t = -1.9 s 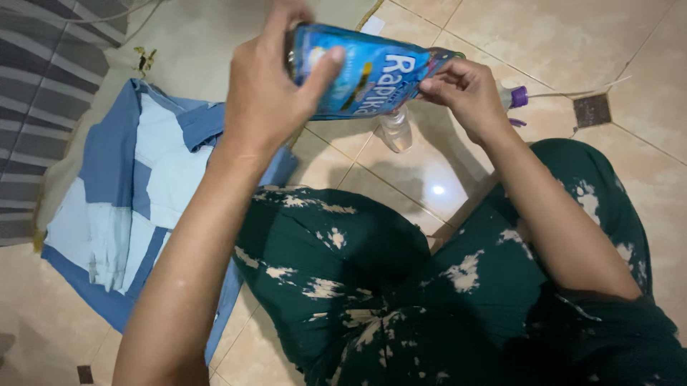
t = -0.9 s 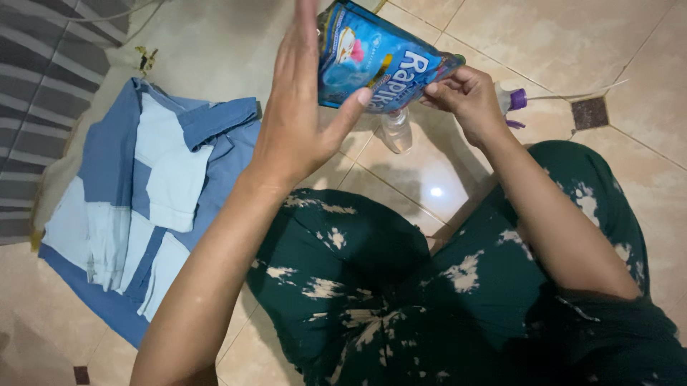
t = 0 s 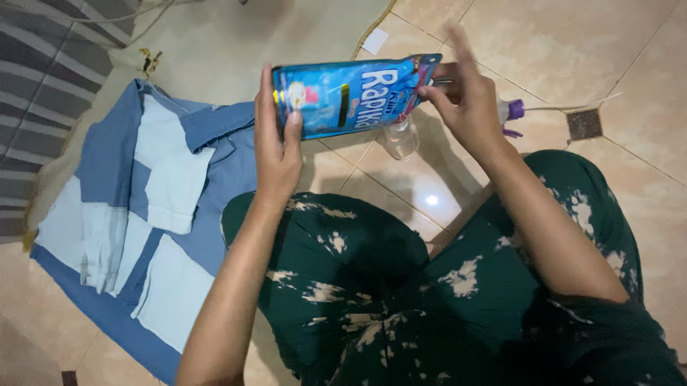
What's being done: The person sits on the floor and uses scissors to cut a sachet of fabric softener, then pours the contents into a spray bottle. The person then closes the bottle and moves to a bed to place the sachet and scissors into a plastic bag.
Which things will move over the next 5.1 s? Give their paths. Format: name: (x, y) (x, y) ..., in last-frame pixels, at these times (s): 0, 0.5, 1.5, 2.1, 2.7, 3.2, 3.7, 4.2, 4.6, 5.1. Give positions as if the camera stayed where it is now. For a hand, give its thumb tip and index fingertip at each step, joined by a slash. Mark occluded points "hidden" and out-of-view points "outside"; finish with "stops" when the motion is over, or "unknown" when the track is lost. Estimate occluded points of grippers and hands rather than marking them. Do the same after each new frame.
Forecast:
blue Rapika sachet: (352, 98) (351, 91) (302, 53) (295, 34) (324, 50) (330, 51) (334, 29) outside outside (442, 21)
small blue sachet corner: hidden (414, 58) (414, 58) (414, 58) (396, 18) (381, 15) outside hidden hidden hidden
left hand: (297, 111)/(266, 66) (302, 105)/(267, 59) (280, 119)/(285, 95) (281, 95)/(284, 76) (294, 93)/(300, 74) (291, 95)/(293, 76) (296, 84)/(293, 66) (354, 82)/(338, 52) (411, 158)/(378, 89) (403, 145)/(394, 116)
right hand: (423, 89)/(438, 38) (421, 83)/(421, 62) outside (410, 46)/(421, 27) (407, 21)/(406, 10) (395, 14)/(394, 1) (399, 2)/outside (499, 1)/(496, 9) outside (501, 61)/(506, 42)

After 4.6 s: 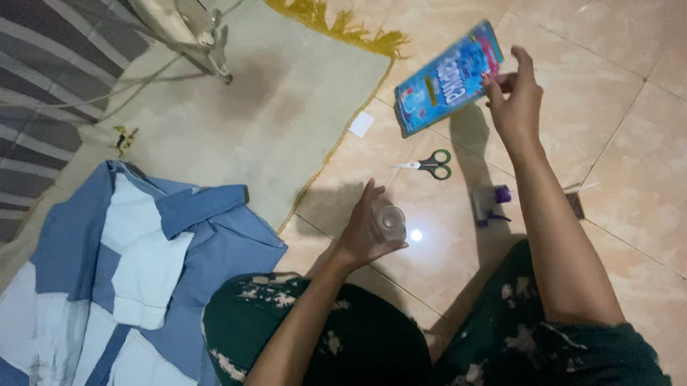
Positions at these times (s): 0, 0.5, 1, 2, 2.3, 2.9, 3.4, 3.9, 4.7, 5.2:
blue Rapika sachet: (449, 81) (432, 113) stops
clear plastic bottle: (389, 222) (381, 221) (390, 217) (396, 218) (392, 223) (399, 235) (407, 256) (380, 238) (367, 238) (373, 241)
white and purple spray head: (489, 204) (489, 204) (506, 195) (403, 230) (401, 234) (385, 213) (408, 347) (389, 264) (390, 263) (395, 264)
left hand: (406, 249)/(369, 179) (396, 232)/(386, 203) (409, 227)/(392, 202) (409, 230)/(389, 203) (409, 228)/(386, 206) (425, 240)/(392, 209) (432, 269)/(403, 230) (391, 252)/(370, 223) (381, 253)/(360, 227) (386, 248)/(367, 220)
right hand: (488, 80)/(512, 54) (485, 142)/(488, 124) (514, 195)/(519, 170) (408, 217)/(407, 184) (404, 232)/(404, 188) (409, 285)/(435, 151) (450, 279)/(471, 227) (390, 225)/(416, 218) (370, 229)/(378, 197) (378, 256)/(356, 183)

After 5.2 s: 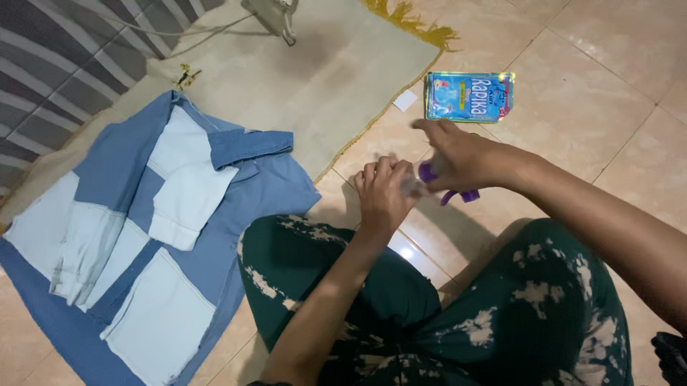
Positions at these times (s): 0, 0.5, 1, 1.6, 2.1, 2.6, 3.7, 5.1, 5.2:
clear plastic bottle: (410, 184) (412, 181) (412, 223) (415, 186) (402, 167) (388, 172) (394, 164) stops
white and purple spray head: (445, 179) (446, 181) (443, 178) (440, 154) (417, 128) (391, 148) (390, 138) stops
white paper tag: (405, 101) (405, 101) (405, 101) (405, 101) (405, 101) (407, 95) (481, 168) (542, 206) (522, 142)
left hand: (420, 194)/(409, 165) (420, 194)/(411, 164) (435, 216)/(435, 195) (429, 195)/(421, 171) (417, 173)/(402, 149) (412, 168)/(401, 160) (463, 157)/(443, 144) (655, 100)/(588, 135) (615, 61)/(563, 95)
right hand: (421, 186)/(412, 123) (425, 183)/(430, 137) (453, 195)/(434, 169) (434, 171)/(454, 156) (435, 129)/(438, 144) (409, 112)/(419, 109) (489, 188)/(476, 185) (645, 145)/(678, 89) (617, 106)/(642, 54)

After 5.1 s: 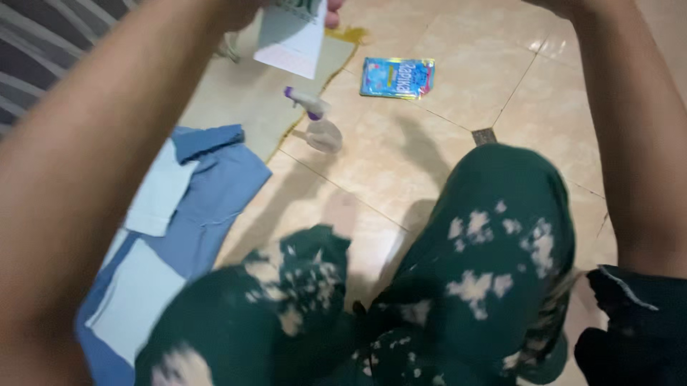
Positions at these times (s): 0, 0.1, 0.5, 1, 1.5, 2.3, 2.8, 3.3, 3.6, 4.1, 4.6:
blue Rapika sachet: (397, 79) (397, 79) (397, 79) (408, 97) (512, 19) outside outside outside outside outside outside
green and black scissors: hidden hidden outside (347, 14) (2, 88) hidden hidden hidden outside outside outside
white paper tag: (291, 38) (298, 29) (342, 15) (351, 57) (48, 177) hidden hidden hidden outside outside outside
left hand: outside/(351, 17) outside/(356, 8) outside (351, 21)/(355, 37) (48, 111)/(111, 161) unknown
right hand: (431, 37)/outside (440, 31)/outside (451, 50)/(448, 20) (423, 110)/(435, 101) (551, 19)/(538, 34) unknown

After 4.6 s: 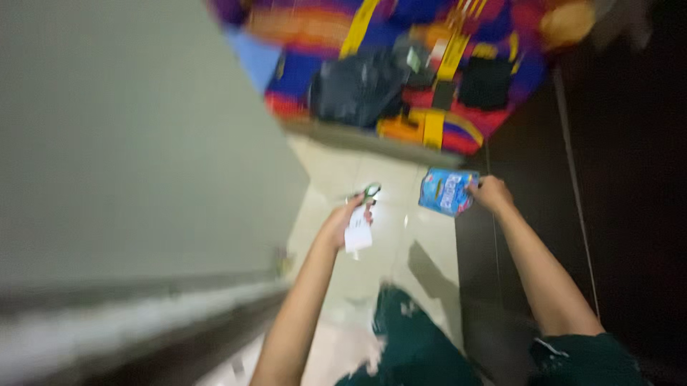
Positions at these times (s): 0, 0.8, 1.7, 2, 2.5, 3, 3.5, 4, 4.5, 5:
blue Rapika sachet: (448, 192) (532, 105) (414, 135) (448, 163) (522, 285) (562, 353) (570, 364) (541, 344) (537, 346) (521, 345)
green and black scissors: (366, 194) (419, 38) (458, 41) (477, 76) (514, 176) (561, 265) (535, 305) (542, 341) (543, 351) (535, 350)
white paper tag: (359, 231) (393, 54) (427, 40) (445, 66) (489, 153) (546, 234) (526, 279) (531, 310) (529, 321) (527, 320)
small translucent plastic bag: hidden hidden (527, 344) (527, 344) (527, 344) (527, 344) (527, 344) (527, 344) (530, 346) (514, 336)
left hand: (361, 196)/(370, 201) (415, 34)/(415, 44) (456, 38)/(449, 45) (476, 71)/(467, 78) (515, 173)/(503, 175) (558, 262)/(544, 254) (535, 301)/(526, 293) (543, 336)/(536, 327) (543, 343)/(546, 345) (536, 348)/(530, 337)
right hand: (465, 184)/(474, 184) (563, 93)/(565, 101) (444, 152)/(444, 161) (452, 184)/(453, 196) (500, 299)/(498, 305) (533, 352)/(535, 363) (550, 369)/(549, 374) (525, 349)/(525, 356) (515, 348)/(515, 356) (503, 344)/(502, 354)

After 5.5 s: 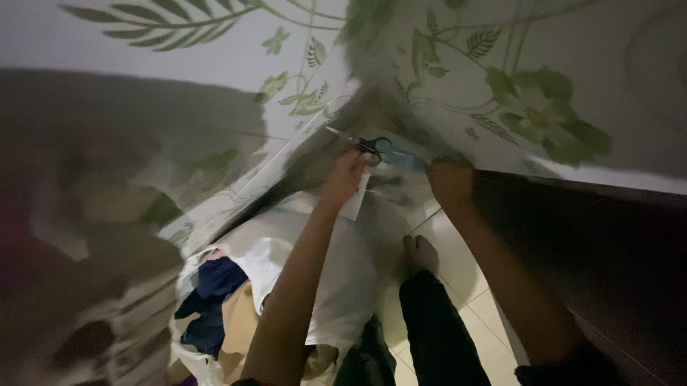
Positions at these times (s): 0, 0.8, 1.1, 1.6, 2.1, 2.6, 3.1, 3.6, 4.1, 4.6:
blue Rapika sachet: (406, 162) (393, 168) (389, 159) (390, 153) (385, 154) (383, 176) (400, 171) (402, 155) (403, 170) (403, 170)
green and black scissors: (366, 145) (354, 149) (353, 140) (363, 182) (346, 193) (338, 209) (339, 223) (345, 269) outside outside
white paper tag: (355, 196) (350, 199) (350, 191) (381, 232) hidden hidden hidden hidden hidden hidden
small translucent plastic bag: (395, 166) (383, 160) (383, 159) (373, 156) (373, 156) (374, 159) (385, 162) (384, 166) (389, 203) (389, 203)
left hand: (368, 154)/(365, 168) (354, 158)/(347, 173) (351, 147)/(348, 154) (365, 191)/(365, 208) (346, 200)/(343, 214) (346, 217)/(349, 224) (348, 232)/(351, 240) (352, 280)/(356, 280) outside outside
right hand: (431, 167)/(441, 147) (416, 170)/(426, 147) (411, 162)/(423, 136) (384, 230)/(385, 220) (408, 150)/(409, 142) (397, 166)/(399, 155) (418, 171)/(422, 156) (421, 170)/(424, 151) outside outside

